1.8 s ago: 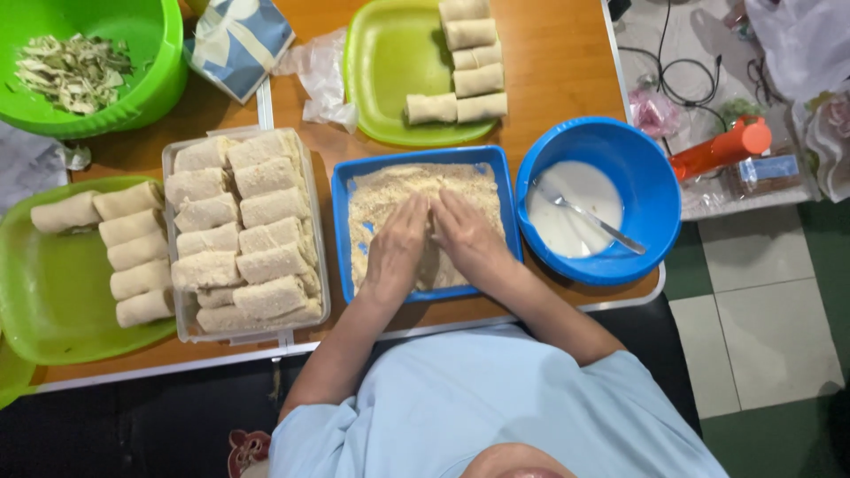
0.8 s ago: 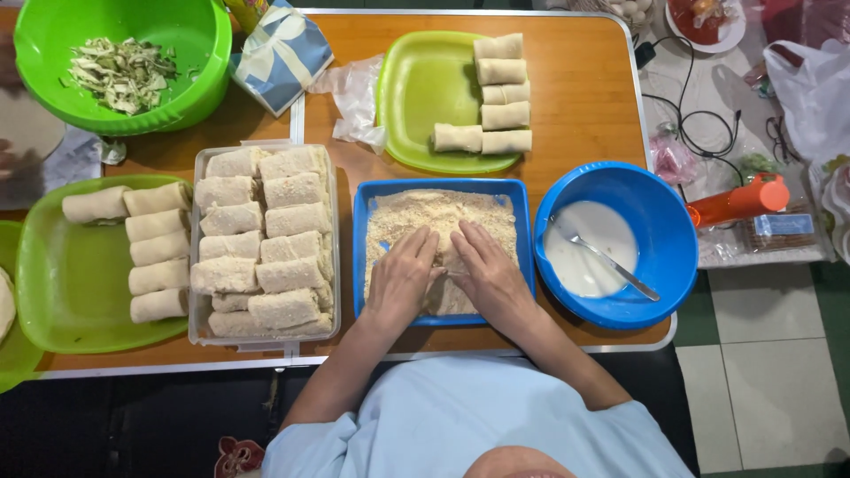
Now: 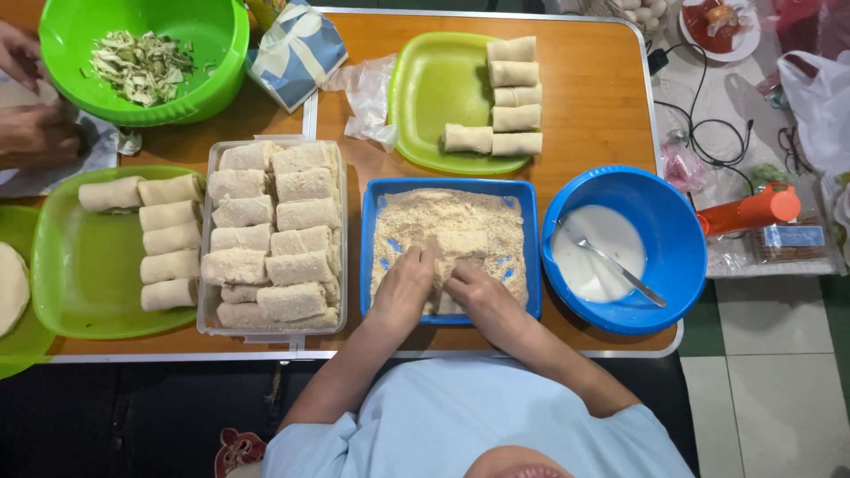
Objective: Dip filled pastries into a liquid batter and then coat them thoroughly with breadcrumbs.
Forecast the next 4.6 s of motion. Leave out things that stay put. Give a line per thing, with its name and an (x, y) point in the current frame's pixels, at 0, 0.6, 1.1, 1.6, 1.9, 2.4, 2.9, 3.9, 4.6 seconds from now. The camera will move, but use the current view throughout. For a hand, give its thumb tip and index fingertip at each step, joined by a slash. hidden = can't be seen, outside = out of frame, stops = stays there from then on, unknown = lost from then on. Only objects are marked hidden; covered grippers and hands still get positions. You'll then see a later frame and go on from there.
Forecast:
left hand: (419, 286)/(426, 235) (428, 266)/(440, 232) (434, 293)/(427, 244) (424, 276)/(430, 260) (432, 258)/(435, 251) (429, 287)/(416, 231) (428, 266)/(431, 248) (431, 278)/(422, 231) (445, 260)/(436, 219)
right hand: (458, 295)/(450, 289) (470, 271)/(459, 240) (473, 295)/(476, 265) (457, 281)/(452, 274) (464, 256)/(454, 243) (461, 294)/(464, 263) (448, 263)/(443, 251) (450, 295)/(445, 264) (464, 264)/(472, 228)

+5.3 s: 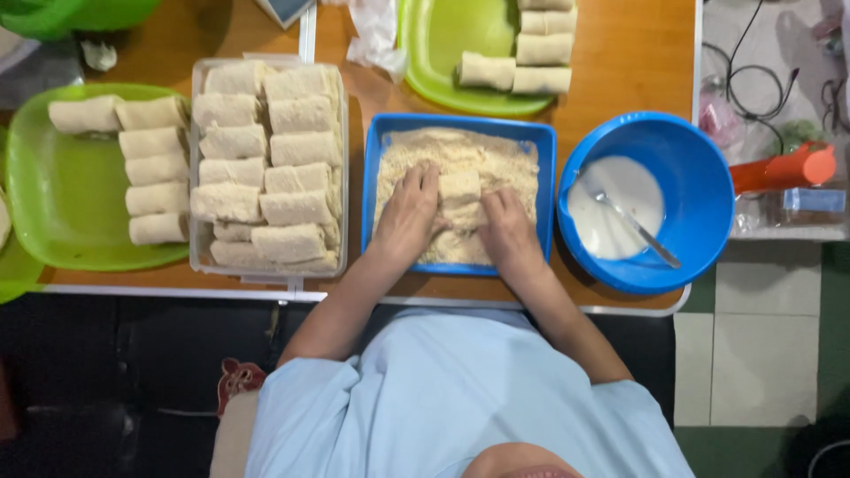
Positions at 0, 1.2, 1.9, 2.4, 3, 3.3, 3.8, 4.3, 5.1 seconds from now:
left hand: (448, 227)/(435, 164) (433, 235)/(434, 165) (435, 199)/(441, 163) (438, 242)/(437, 163) (427, 197)/(434, 177) (447, 202)/(447, 182) (443, 209)/(431, 169) (428, 211)/(430, 170) (431, 241)/(421, 183)
right hand: (482, 231)/(484, 197) (474, 239)/(481, 208) (466, 204)/(462, 174) (466, 239)/(491, 178) (491, 210)/(491, 203) (473, 214)/(480, 182) (470, 217)/(482, 175) (471, 232)/(461, 218) (479, 252)/(483, 217)

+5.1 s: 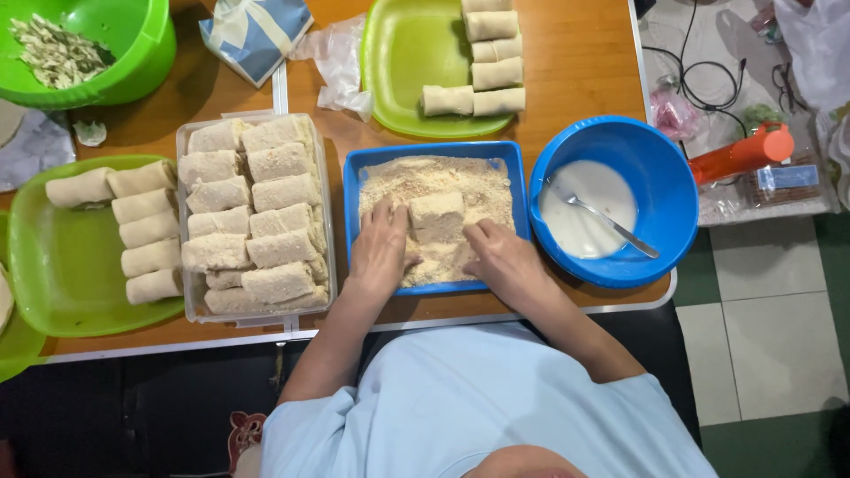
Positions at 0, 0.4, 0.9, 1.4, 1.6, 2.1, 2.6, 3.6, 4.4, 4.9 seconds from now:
left hand: (420, 262)/(403, 207) (403, 241)/(401, 212) (422, 235)/(400, 192) (402, 252)/(392, 226) (401, 235)/(399, 217) (424, 244)/(399, 182) (394, 217)/(396, 201) (421, 223)/(409, 192) (416, 208)/(407, 170) (428, 229)/(421, 204)
right hand: (467, 267)/(466, 233) (437, 245)/(430, 237) (454, 241)/(455, 206) (432, 259)/(425, 246) (429, 233)/(423, 225) (453, 238)/(462, 182) (462, 210)/(462, 202) (456, 225)/(461, 189) (457, 202)/(445, 187) (453, 229)/(449, 201)

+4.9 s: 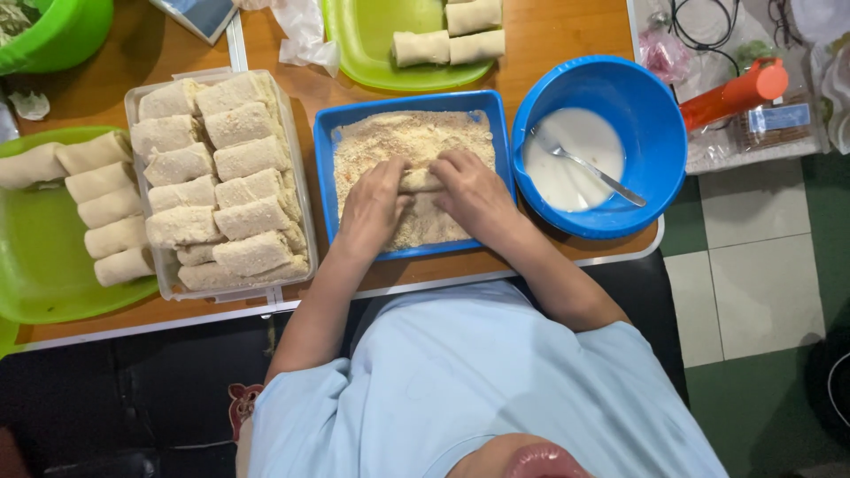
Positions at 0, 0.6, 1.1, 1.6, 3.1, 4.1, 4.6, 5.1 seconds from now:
breaded pastry roll: (421, 181) (425, 177) (410, 162) (402, 177) (406, 175) (418, 187) (425, 191) (375, 180)
left hand: (412, 199)/(404, 173) (420, 187)/(417, 164) (404, 169)/(386, 147) (410, 184)/(405, 164) (403, 190)/(402, 163) (419, 201)/(414, 158) (422, 201)/(415, 176) (381, 196)/(371, 169)
right hand: (438, 199)/(433, 169) (428, 191)/(426, 165) (449, 211)/(442, 195) (417, 185)/(398, 170) (460, 185)/(442, 174) (427, 200)/(429, 174) (466, 181)/(462, 170) (450, 197)/(441, 188)

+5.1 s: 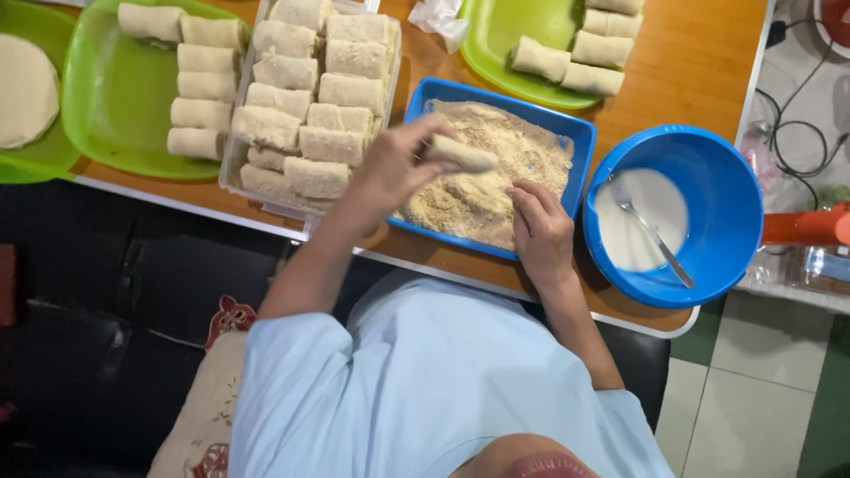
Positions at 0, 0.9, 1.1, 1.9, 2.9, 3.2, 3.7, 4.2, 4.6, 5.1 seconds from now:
breaded pastry roll: (461, 154) (315, 26) (317, 20) (307, 18) (322, 29) stops
left hand: (456, 172)/(458, 143) (295, 24)/(287, 19) (306, 5)/(306, 8) (297, 18)/outside (482, 216)/(509, 170) (487, 217)/(510, 171) (488, 210)/(506, 166) (497, 221)/(510, 199) (486, 203)/(507, 191) (487, 182)/(516, 175)
right hand: (517, 201)/(513, 189) (504, 199)/(503, 189) (504, 199)/(503, 190) (500, 204)/(506, 201) (472, 239)/(501, 172) (478, 229)/(509, 168) (470, 241)/(506, 172) (525, 204)/(531, 180) (518, 211)/(517, 199) (486, 223)/(493, 175)

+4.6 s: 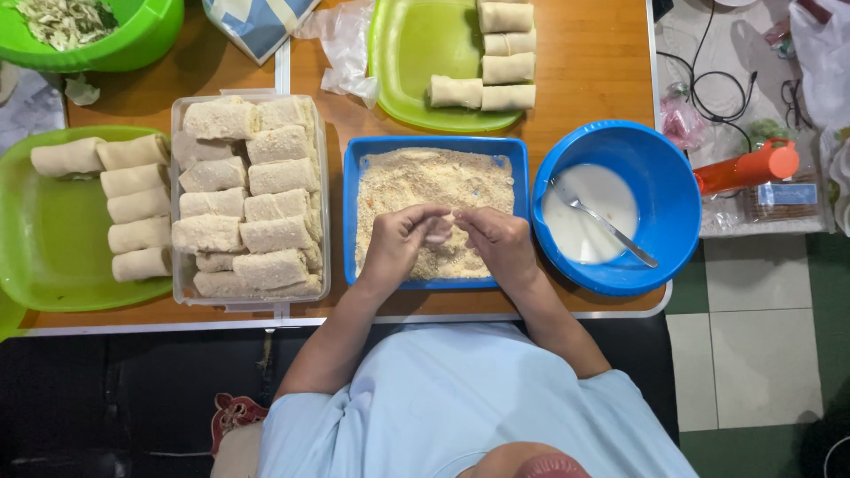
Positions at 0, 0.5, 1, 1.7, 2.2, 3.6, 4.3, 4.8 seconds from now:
left hand: (432, 227)/(447, 209) (422, 210)/(450, 193) (391, 198)/(436, 179) (436, 221)/(447, 207) (454, 233)/(449, 174) (451, 234)/(456, 206) (425, 239)/(438, 186) (415, 213)/(434, 176)
right hand: (463, 225)/(458, 214) (434, 247)/(423, 203) (428, 251)/(427, 195) (465, 226)/(455, 207) (441, 249)/(433, 234) (469, 225)/(466, 217) (434, 245)/(450, 181) (427, 263)/(434, 193)

